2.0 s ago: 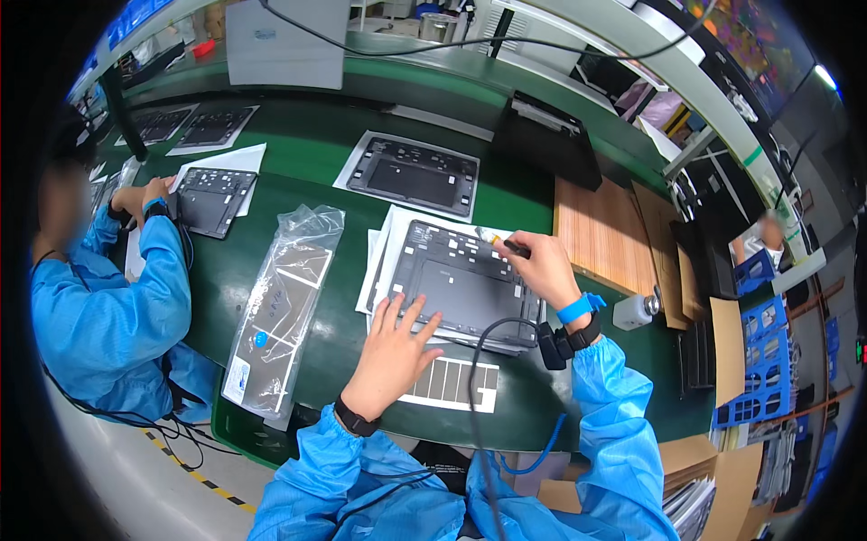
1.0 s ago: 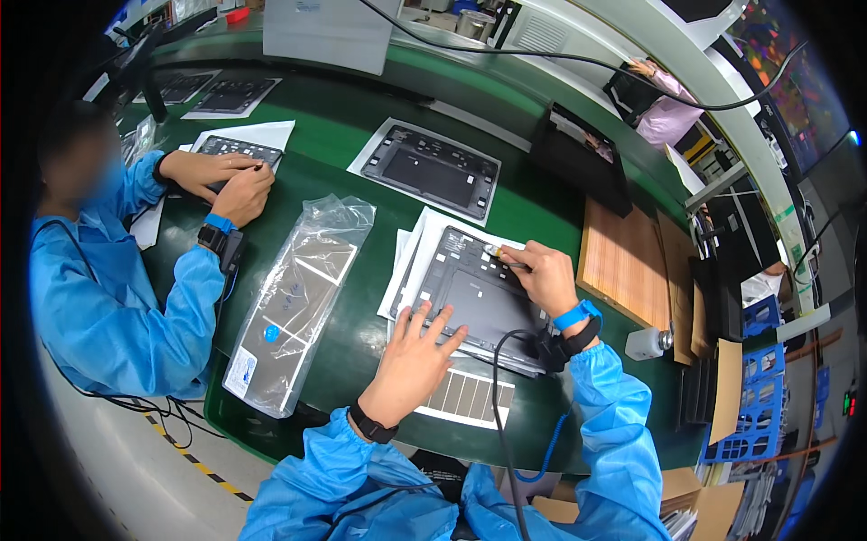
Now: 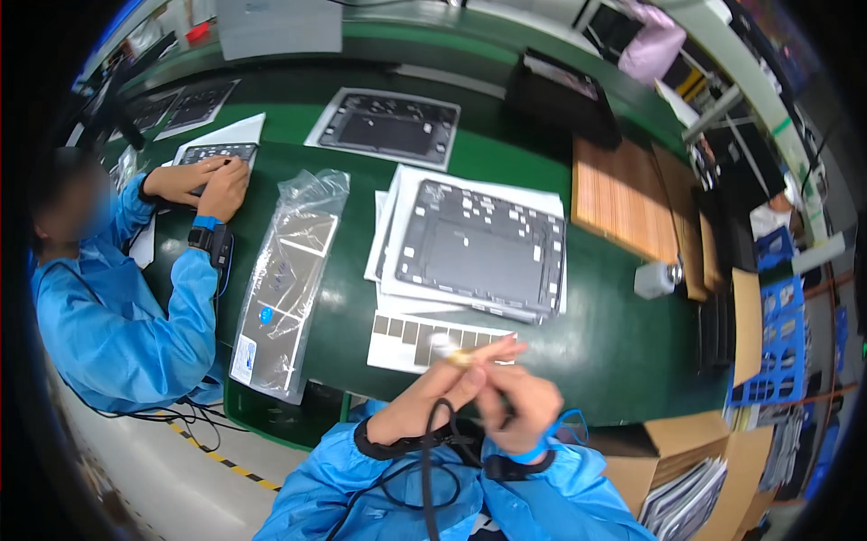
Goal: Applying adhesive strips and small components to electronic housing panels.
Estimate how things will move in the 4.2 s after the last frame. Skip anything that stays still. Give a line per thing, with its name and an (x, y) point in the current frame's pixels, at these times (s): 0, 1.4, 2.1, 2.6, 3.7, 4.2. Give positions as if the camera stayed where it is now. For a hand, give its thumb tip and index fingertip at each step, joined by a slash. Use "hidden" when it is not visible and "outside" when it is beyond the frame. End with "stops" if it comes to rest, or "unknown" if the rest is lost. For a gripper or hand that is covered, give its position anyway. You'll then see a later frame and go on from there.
black tweezers: hidden (539, 361) (536, 362) (628, 289) (585, 231) (584, 231)
small yellow tool with white tip: (454, 354) (476, 412) (479, 414) (465, 410) (526, 254) (528, 256)
left hand: (484, 366)/(509, 344) (476, 401)/(499, 372) (473, 403)/(502, 375) (464, 387)/(491, 357) (526, 248)/(545, 223) (526, 248)/(547, 224)
right hand: (476, 377)/(483, 363) (524, 354)/(525, 353) (521, 356)/(520, 355) (618, 280)/(613, 283) (572, 220)/(569, 224) (572, 221)/(569, 226)

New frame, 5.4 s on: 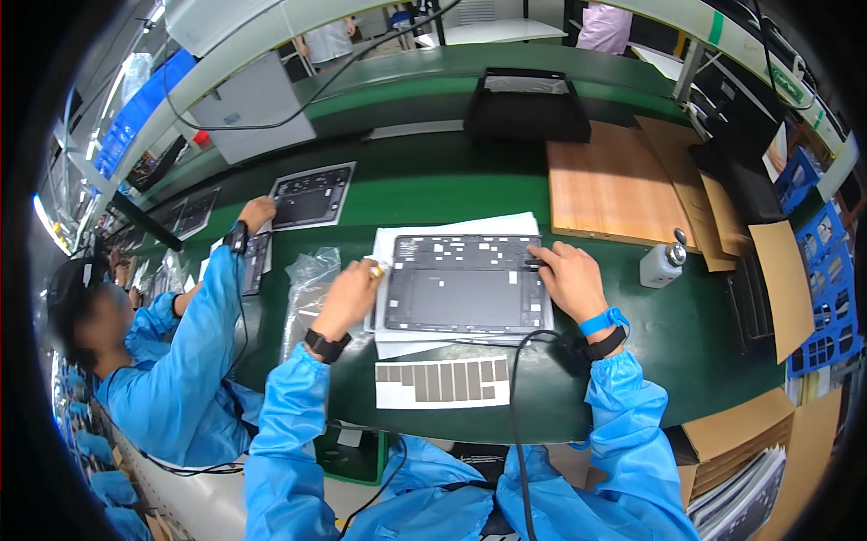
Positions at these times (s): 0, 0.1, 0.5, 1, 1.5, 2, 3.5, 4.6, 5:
black tweezers: (536, 262) (542, 258) (544, 256) (542, 252) (538, 261) (490, 306) (442, 239) (544, 385) (540, 384)
small yellow tool with white tip: (379, 269) (390, 269) (396, 259) (384, 211) (361, 159) (461, 281) hidden (490, 429) (493, 426)
dark gray housing panel: (465, 283) (465, 283) (464, 283) (460, 262) (422, 183) (356, 194) stops
white protective liner sheet: (459, 283) (460, 283) (460, 283) (458, 263) (423, 186) (355, 197) stops
left hand: (378, 275)/(371, 265) (391, 276)/(375, 266) (392, 270)/(382, 264) (391, 222)/(398, 230) (366, 162)/(358, 167) (478, 335)/(458, 274) (452, 351)/(453, 318) (472, 421)/(500, 398) (477, 421)/(502, 396)
right hand: (544, 269)/(536, 252) (540, 266)/(536, 251) (537, 256)/(544, 257) (537, 256)/(543, 254) (537, 262)/(541, 262) (459, 310)/(463, 298) (432, 250)/(452, 255) (524, 383)/(529, 383) (521, 379)/(524, 382)

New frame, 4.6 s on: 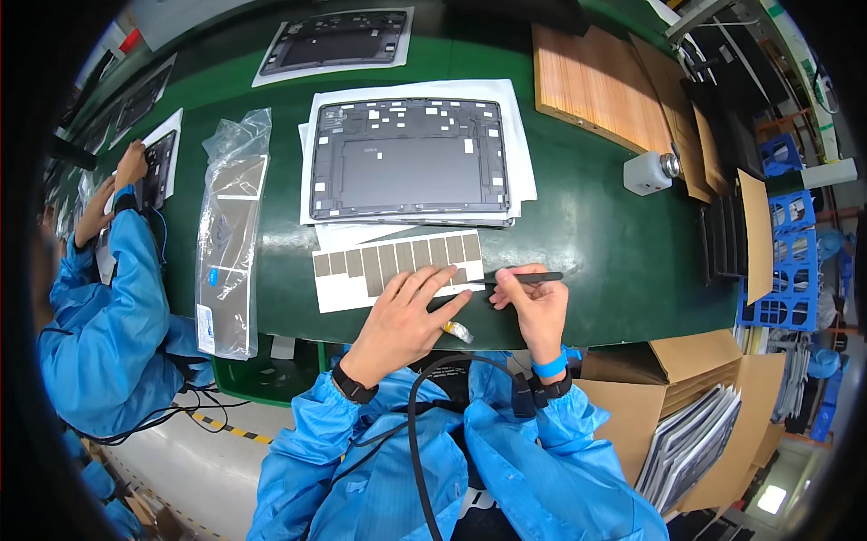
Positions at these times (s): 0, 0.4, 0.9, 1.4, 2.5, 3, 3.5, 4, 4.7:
black tweezers: (522, 279) (516, 277) (516, 280) (512, 281) (532, 108) (526, 109) (526, 110) (523, 110) (501, 145)
small yellow tool with white tip: (458, 330) (461, 327) (462, 329) (461, 329) (457, 148) (461, 150) (464, 148) (462, 150) (301, 155)
left hand: (435, 320)/(470, 292) (439, 320)/(472, 290) (438, 322)/(474, 293) (439, 325)/(467, 294) (453, 142)/(474, 113) (444, 142)/(476, 113) (455, 138)/(480, 110) (447, 142)/(479, 119) (302, 157)/(299, 149)
right hand: (500, 274)/(503, 275) (495, 269)/(496, 273) (494, 272)/(493, 276) (490, 273)/(491, 275) (512, 101)/(512, 110) (507, 104)/(508, 112) (508, 105)/(508, 111) (505, 106)/(505, 114) (493, 147)/(510, 136)

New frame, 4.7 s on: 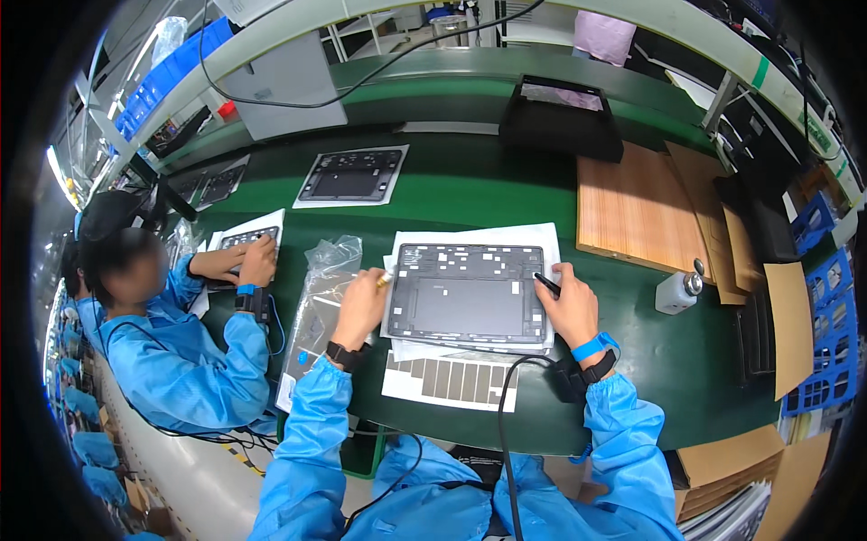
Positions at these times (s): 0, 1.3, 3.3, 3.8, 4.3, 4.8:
black tweezers: (546, 283) (574, 279) (486, 257) (491, 255) (455, 438) (566, 420)
small yellow tool with white tip: (385, 279) (427, 180) (470, 262) (475, 259) (422, 395) (430, 446)
dark gray housing panel: (467, 293) (375, 186) stops
white protective liner sheet: (469, 291) (394, 206) stops
left hand: (385, 281)/(383, 273) (419, 203)/(405, 177) (470, 351)/(463, 318) (466, 349)/(459, 316) (446, 396)/(482, 393) (450, 421)/(464, 401)
right hand: (539, 284)/(555, 274) (542, 277)/(550, 268) (487, 261)/(487, 259) (491, 261)/(494, 260) (443, 414)/(449, 410) (551, 401)/(545, 413)

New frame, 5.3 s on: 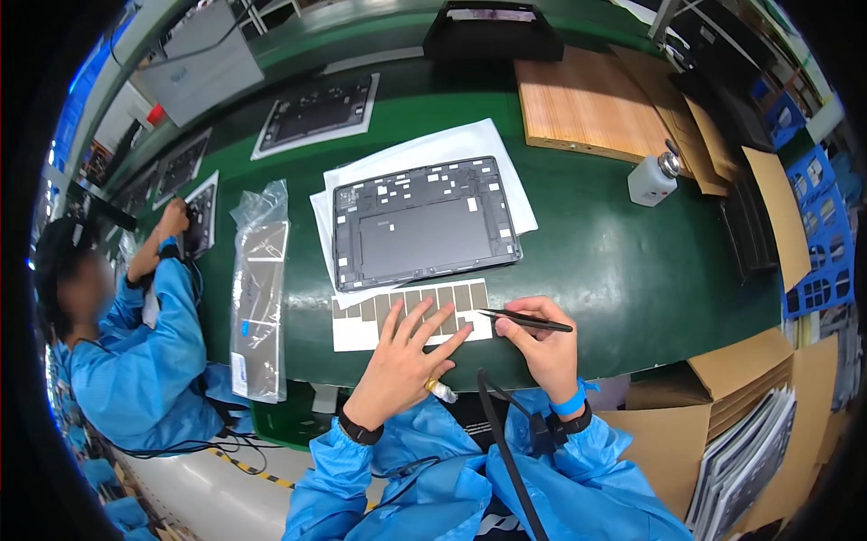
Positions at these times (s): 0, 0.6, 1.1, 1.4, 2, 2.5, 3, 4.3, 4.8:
black tweezers: (528, 319) (522, 316) (517, 319) (557, 295) (528, 157) (526, 156) (523, 156) (499, 179) (507, 169)
small yellow tool with white tip: (440, 391) (444, 393) (457, 402) (449, 395) (449, 224) (454, 218) (462, 212) (326, 222) (306, 173)
dark gray housing panel: (424, 223) (424, 223) (424, 223) (424, 223) (424, 223) (424, 223) (424, 223) (425, 222) (406, 208)
white protective liner sheet: (429, 204) (429, 204) (429, 204) (429, 204) (429, 204) (429, 204) (429, 204) (424, 204) (411, 201)
left hand: (447, 366)/(474, 328) (460, 372)/(479, 336) (459, 373)/(479, 338) (452, 370)/(473, 333) (456, 214)/(466, 175) (465, 212)/(475, 168) (469, 202)/(478, 173) (335, 221)/(320, 225) (324, 178)/(323, 189)
right hand: (499, 323)/(502, 309) (495, 315)/(500, 313) (493, 316)/(498, 314) (531, 289)/(535, 287) (507, 159)/(509, 161) (502, 158)/(503, 161) (501, 158)/(505, 162) (492, 187)/(500, 172) (502, 168)/(519, 177)

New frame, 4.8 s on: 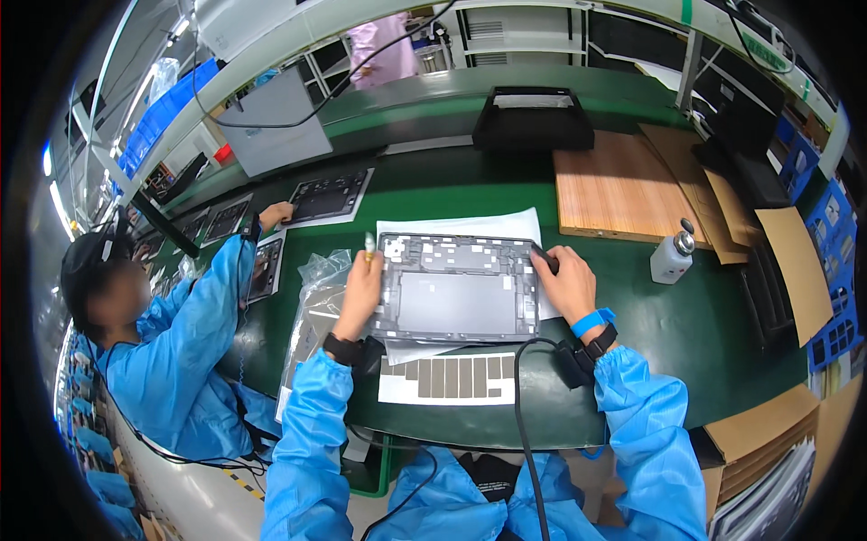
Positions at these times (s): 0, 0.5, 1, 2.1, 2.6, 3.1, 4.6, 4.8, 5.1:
black tweezers: (543, 257) (541, 270) (529, 268) (628, 260) (553, 275) (511, 247) (498, 247) (508, 247) (598, 265)
small yellow tool with white tip: (370, 248) (383, 169) (441, 398) (429, 341) (532, 246) (487, 259) (482, 259) (493, 257) (572, 259)
dark gray housing panel: (455, 287) (441, 194) (414, 189) stops
dark gray housing panel: hidden (464, 286) (464, 278) (505, 298) (505, 298) (505, 298) (505, 298) (505, 298) (513, 298)
white protective liner sheet: (461, 281) (449, 193) (424, 189) stops
left hand: (385, 254)/(383, 263) (380, 174)/(376, 181) (435, 381)/(459, 350) (454, 361)/(453, 321) (457, 321)/(437, 273) (443, 306)/(446, 270) unknown
right hand: (539, 257)/(554, 264) (526, 271)/(540, 277) (526, 275)/(541, 260) (586, 255)/(576, 275) (523, 274)/(520, 280) (497, 253)/(514, 268) (492, 254)/(505, 265) (507, 250)/(519, 255) (569, 275)/(588, 275)

